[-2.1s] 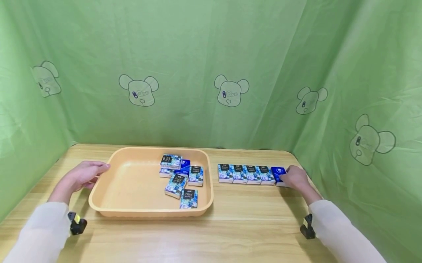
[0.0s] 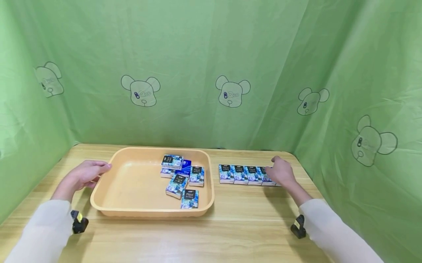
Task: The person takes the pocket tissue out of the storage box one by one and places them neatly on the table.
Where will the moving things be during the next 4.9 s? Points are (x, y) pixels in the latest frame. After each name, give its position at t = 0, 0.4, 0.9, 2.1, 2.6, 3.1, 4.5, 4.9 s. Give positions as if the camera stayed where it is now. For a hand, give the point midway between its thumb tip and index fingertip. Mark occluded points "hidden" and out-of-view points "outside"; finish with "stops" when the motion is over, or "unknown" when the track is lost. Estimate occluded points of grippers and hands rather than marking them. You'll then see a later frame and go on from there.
right hand: (279, 163) (260, 164) (242, 164) (203, 184) (196, 192) (193, 196) (196, 197) (196, 188)

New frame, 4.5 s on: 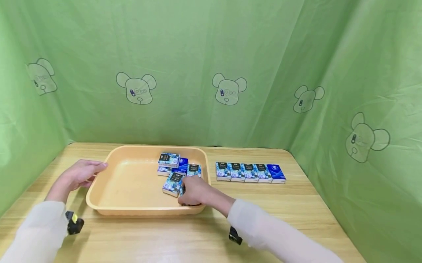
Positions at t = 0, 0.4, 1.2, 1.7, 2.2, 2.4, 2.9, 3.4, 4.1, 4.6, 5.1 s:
floral tissue pack with black label: (186, 197) (190, 194) (206, 175) (217, 176) (221, 181) (222, 186) (220, 194) (219, 193) (218, 192) stops
right hand: (193, 194) (193, 185) (210, 168) (221, 169) (225, 174) (225, 180) (225, 189) (223, 183) (228, 191) (226, 189) (226, 188)

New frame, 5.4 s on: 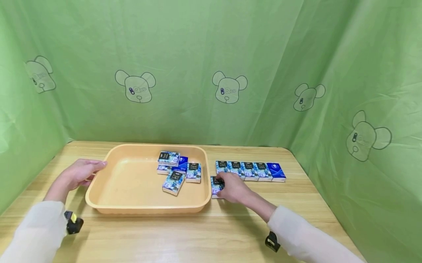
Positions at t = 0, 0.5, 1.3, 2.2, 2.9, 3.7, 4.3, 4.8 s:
right hand: (227, 186) (227, 187) (233, 168) (220, 159) (200, 170) (175, 183) (177, 187) (184, 192)

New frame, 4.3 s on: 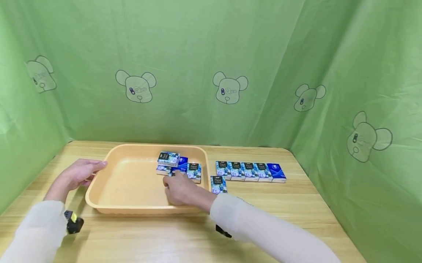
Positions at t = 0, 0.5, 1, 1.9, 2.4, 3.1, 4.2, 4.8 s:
floral tissue pack with black label: (174, 177) hidden hidden (175, 185) (176, 183) (179, 178) (183, 179) (194, 164)
right hand: (177, 187) (184, 192) (179, 184) (181, 188) (186, 183) (188, 177) (196, 172) (206, 157)

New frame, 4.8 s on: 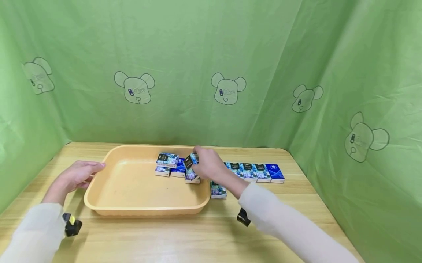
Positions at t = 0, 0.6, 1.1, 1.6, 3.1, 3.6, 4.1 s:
floral tissue pack with black label: (193, 165) (207, 163) (217, 164) (230, 173) (234, 189) stops
right hand: (205, 158) (218, 155) (228, 157) (241, 166) (248, 184) (246, 186) (244, 189)

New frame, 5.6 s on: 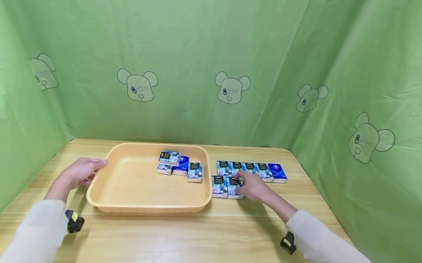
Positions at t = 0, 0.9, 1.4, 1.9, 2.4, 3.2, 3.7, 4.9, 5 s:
right hand: (244, 185) (226, 165) (206, 169) (199, 173) (201, 177) (198, 192) (199, 177) stops

